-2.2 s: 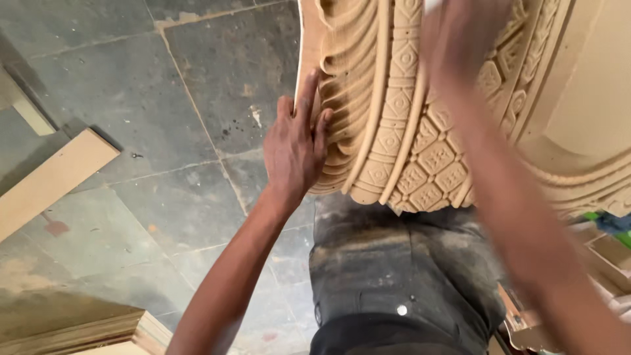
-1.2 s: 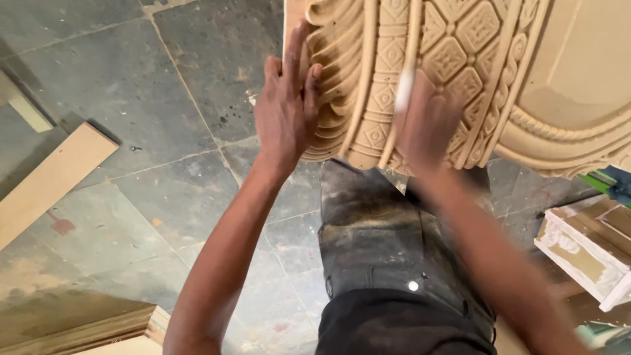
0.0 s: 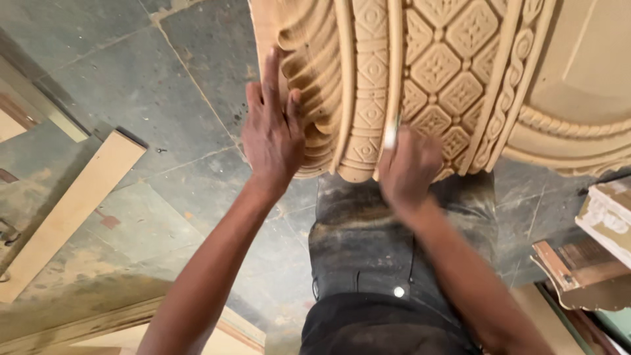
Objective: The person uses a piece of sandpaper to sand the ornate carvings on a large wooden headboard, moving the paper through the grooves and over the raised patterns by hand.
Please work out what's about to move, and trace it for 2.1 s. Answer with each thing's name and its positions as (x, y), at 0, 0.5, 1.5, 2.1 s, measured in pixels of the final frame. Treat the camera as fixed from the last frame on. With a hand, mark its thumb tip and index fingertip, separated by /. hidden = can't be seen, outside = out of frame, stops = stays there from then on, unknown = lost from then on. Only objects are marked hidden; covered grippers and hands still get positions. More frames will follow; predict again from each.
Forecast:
left hand: (295, 96)/(269, 56) (303, 101)/(279, 65) (288, 85)/(268, 53) (285, 89)/(267, 58)
right hand: (396, 134)/(399, 131) (410, 64)/(405, 67) unknown

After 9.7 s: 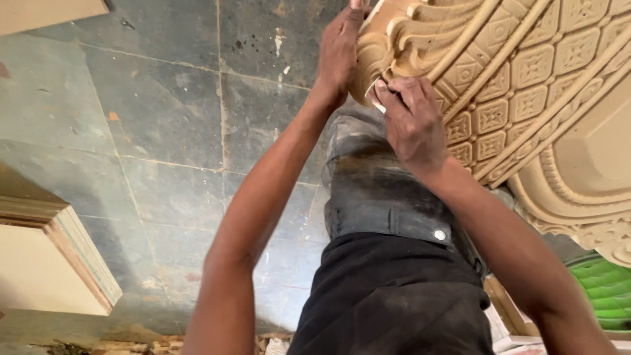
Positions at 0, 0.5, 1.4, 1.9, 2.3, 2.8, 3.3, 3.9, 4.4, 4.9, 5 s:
small folded piece of sandpaper: (381, 90) (389, 103) (400, 80) (415, 85) (392, 73) (397, 69) (394, 73) (420, 80) (413, 62) (415, 66) (404, 61)
left hand: (353, 1)/(375, 17) (351, 5)/(362, 18) (350, 3)/(352, 17) (352, 7)/(351, 10) (347, 6)/(350, 6) (346, 6)/(349, 7) (344, 8)/(349, 9) (341, 9)/(346, 11) (338, 12)/(348, 13) stops
right hand: (381, 99)/(379, 90) (392, 104)/(386, 99) (414, 79)/(403, 79) (411, 80)/(409, 81) (407, 77)/(403, 70) (409, 74)/(401, 69) (411, 68)/(397, 66) (426, 74)/(415, 73) (422, 63)/(423, 65) (422, 54)/(412, 60) (414, 55)/(403, 62)

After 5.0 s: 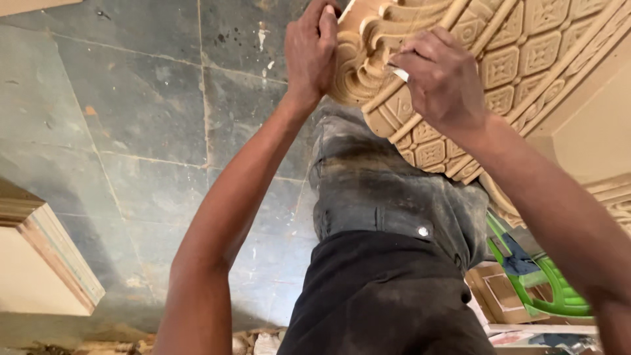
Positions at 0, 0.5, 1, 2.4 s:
small folded piece of sandpaper: (395, 64) (407, 41) hidden (413, 35)
left hand: (327, 12)/(337, 14) (332, 14)/(337, 20) (330, 10)/(335, 14) (327, 13)/(325, 4)
right hand: (405, 58)/(394, 65) (414, 28)/(417, 47) (476, 4)/(467, 6) (427, 23)/(425, 37)

